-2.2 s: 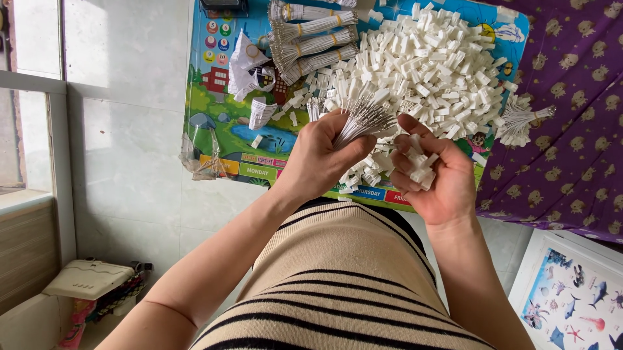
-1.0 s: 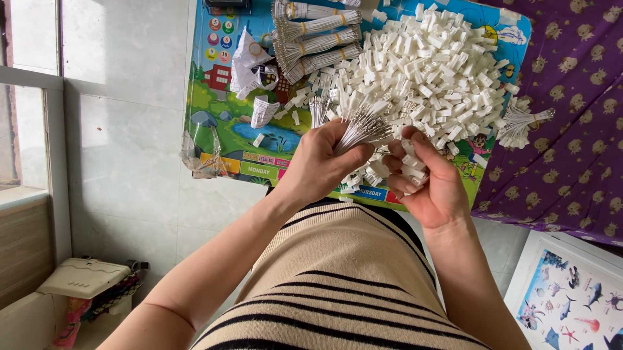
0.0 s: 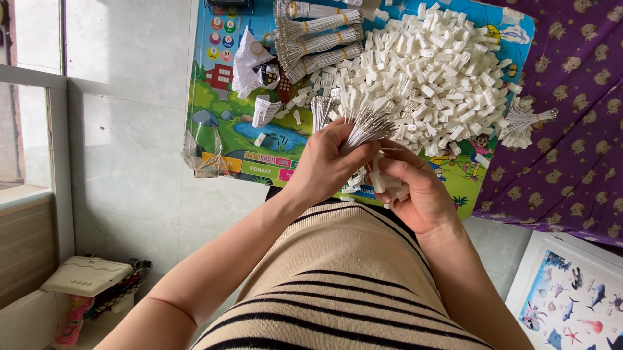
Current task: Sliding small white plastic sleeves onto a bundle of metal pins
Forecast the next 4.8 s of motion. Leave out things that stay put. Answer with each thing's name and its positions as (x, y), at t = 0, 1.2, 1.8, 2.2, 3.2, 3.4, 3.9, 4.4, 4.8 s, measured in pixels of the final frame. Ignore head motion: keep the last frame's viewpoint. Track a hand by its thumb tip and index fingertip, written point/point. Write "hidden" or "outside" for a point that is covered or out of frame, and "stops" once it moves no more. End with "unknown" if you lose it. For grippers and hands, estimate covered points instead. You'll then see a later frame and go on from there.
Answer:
bundle of white wires with metal pins: (367, 128) (368, 125) (370, 126) (372, 124) (359, 115) (361, 117) (370, 130) (371, 131) (378, 134)
handful of white plastic sleeves: (389, 181) (411, 165) (409, 162) (408, 163) (426, 166) (420, 169) (416, 177) stops
left hand: (373, 147)/(360, 160) (371, 144)/(353, 157) (374, 142)/(360, 154) (375, 142)/(360, 154) (380, 139)/(366, 149) (379, 142)/(360, 153) (377, 153)/(362, 160) (374, 149)/(361, 150) (379, 152)/(366, 147)
right hand: (382, 163)/(376, 147) (399, 142)/(396, 138) (390, 142)/(390, 137) (387, 143)/(385, 139) (414, 137)/(408, 133) (419, 136)/(402, 138) (403, 145)/(390, 140) (409, 149)/(397, 139) (399, 151)/(391, 152)

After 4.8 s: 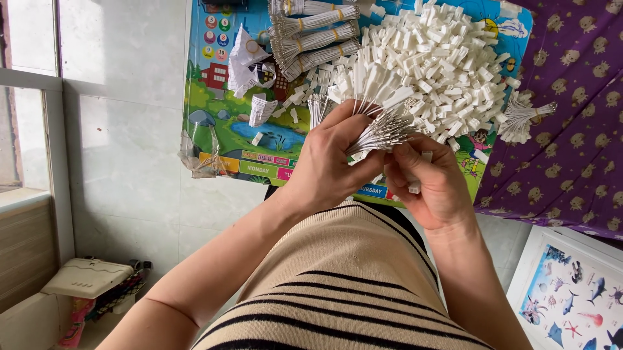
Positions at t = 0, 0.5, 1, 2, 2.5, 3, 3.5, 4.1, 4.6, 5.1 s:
bundle of white wires with metal pins: (378, 131) (349, 112) (365, 125) (377, 135) (357, 118) (369, 125) (367, 125) (365, 127) (367, 127) (361, 115)
handful of white plastic sleeves: (417, 173) (421, 161) (421, 164) (411, 184) (431, 161) (410, 170) (424, 169) (428, 167) (421, 171) (430, 168)
left hand: (378, 150)/(365, 145) (369, 131)/(352, 144) (374, 150)/(362, 156) (387, 160)/(364, 166) (378, 139)/(356, 152) (376, 152)/(355, 161) (372, 148)/(347, 163) (367, 151)/(343, 166) (372, 150)/(345, 165) (372, 133)/(362, 144)
right hand: (399, 148)/(391, 149) (441, 145)/(423, 128) (417, 156)/(409, 131) (392, 163)/(387, 152) (432, 148)/(415, 124) (397, 160)/(391, 150) (387, 160)/(384, 143) (395, 161)/(393, 145) (388, 159)/(383, 142) (432, 140)/(421, 115)

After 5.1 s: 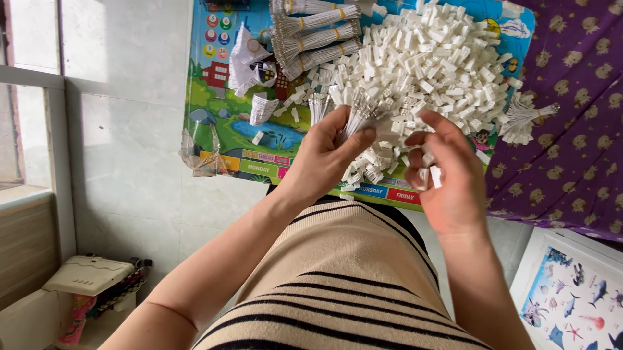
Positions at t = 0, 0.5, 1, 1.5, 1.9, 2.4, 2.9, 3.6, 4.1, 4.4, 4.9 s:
bundle of white wires with metal pins: (360, 115) (362, 118) (366, 127) (369, 129) (374, 135) (375, 128) (358, 113) (376, 130) (367, 120) (367, 122) (354, 123)
handful of white plastic sleeves: (429, 168) (419, 168) (423, 179) (417, 188) (424, 181) (412, 182) (437, 162) (423, 178) (421, 172) (421, 182) (413, 171)
left hand: (371, 133)/(362, 144) (371, 146)/(361, 150) (377, 152)/(350, 164) (379, 152)/(370, 165) (377, 157)/(356, 165) (386, 150)/(363, 166) (378, 136)/(360, 147) (386, 150)/(371, 163) (377, 146)/(364, 153) (376, 145)/(363, 154) (366, 146)/(351, 154)
right hand: (431, 140)/(421, 116) (419, 157)/(400, 129) (410, 152)/(399, 132) (396, 165)/(401, 145) (415, 147)/(411, 139) (402, 147)/(403, 142) (447, 147)/(437, 127) (412, 147)/(405, 142) (417, 163)/(405, 139) (419, 153)/(402, 144) (416, 157)/(400, 145)

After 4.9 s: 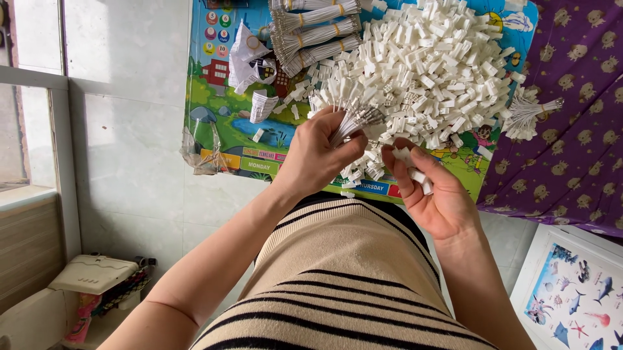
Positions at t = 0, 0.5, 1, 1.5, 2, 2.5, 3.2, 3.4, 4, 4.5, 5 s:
bundle of white wires with metal pins: (352, 120) (375, 138) (387, 149) (381, 141) (378, 135) (376, 116) (369, 127) (376, 136) (375, 132) (382, 139) (364, 118)
handful of white plastic sleeves: (413, 167) (405, 176) (404, 179) (401, 178) (405, 177) (411, 167) (410, 171) (407, 172) (409, 171) (412, 168) (415, 166)
left hand: (365, 142)/(349, 150) (380, 158)/(363, 155) (389, 164)/(381, 153) (383, 155)/(376, 147) (378, 153)/(364, 155) (388, 140)/(374, 153) (382, 156)/(368, 160) (384, 163)/(365, 165) (377, 158)/(360, 166) (386, 165)/(367, 176) (378, 142)/(383, 134)
right hand: (415, 154)/(400, 141) (406, 155)/(396, 149) (400, 155)/(396, 154) (402, 157)/(400, 150) (401, 151)/(399, 150) (417, 142)/(412, 142) (411, 163)/(402, 133) (409, 163)/(403, 132) (407, 151)/(411, 142) (404, 153)/(412, 150) (443, 149)/(441, 124)

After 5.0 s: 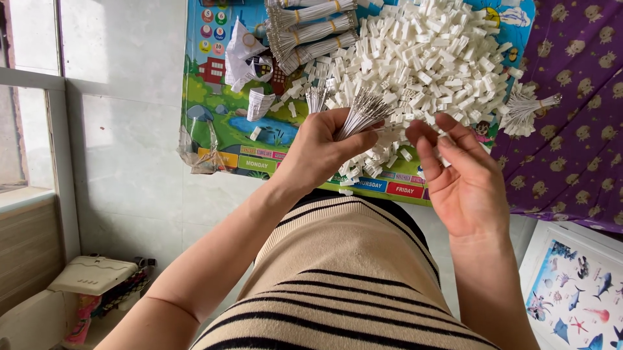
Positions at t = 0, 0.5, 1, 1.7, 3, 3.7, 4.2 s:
bundle of white wires with metal pins: (361, 114) (367, 124) (375, 130) (376, 115) (379, 139) (379, 123) (388, 130)
left hand: (376, 138)/(381, 130) (378, 152)/(357, 159) (379, 152)/(354, 159) (387, 136)/(371, 147) (382, 165)/(358, 167) (384, 149)/(362, 158) (390, 149)/(369, 158)
right hand: (441, 144)/(439, 120) (421, 149)/(406, 131) (418, 145)/(413, 136) (419, 137)/(415, 131) (427, 152)/(424, 142) (421, 150)/(419, 148) (410, 148)/(403, 151)

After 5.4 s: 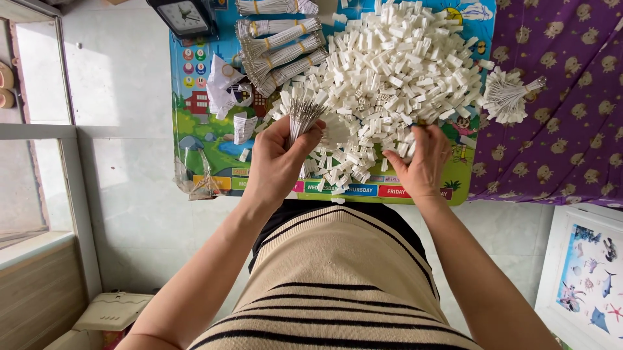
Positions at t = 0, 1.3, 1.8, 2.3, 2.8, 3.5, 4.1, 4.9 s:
bundle of white wires with metal pins: (303, 117) (305, 113) (310, 106) (306, 107) (301, 113) (307, 111) (309, 112) (299, 109)
handful of white plastic sleeves: (413, 144) (424, 135) (398, 119) (380, 133) (373, 131) (364, 135) (362, 140) (371, 136)
left hand: (318, 135)/(324, 133) (320, 129)/(319, 141) (320, 121)/(313, 135) (320, 126)/(312, 138) (312, 127)/(304, 134) (315, 130)/(301, 140) stops
right hand: (383, 154)/(412, 127) (431, 113)/(424, 105) (395, 99)/(385, 88) (376, 104)/(366, 95) (363, 97)/(350, 96) (350, 113)/(345, 101) (350, 111)/(350, 112) (372, 99)/(352, 98)

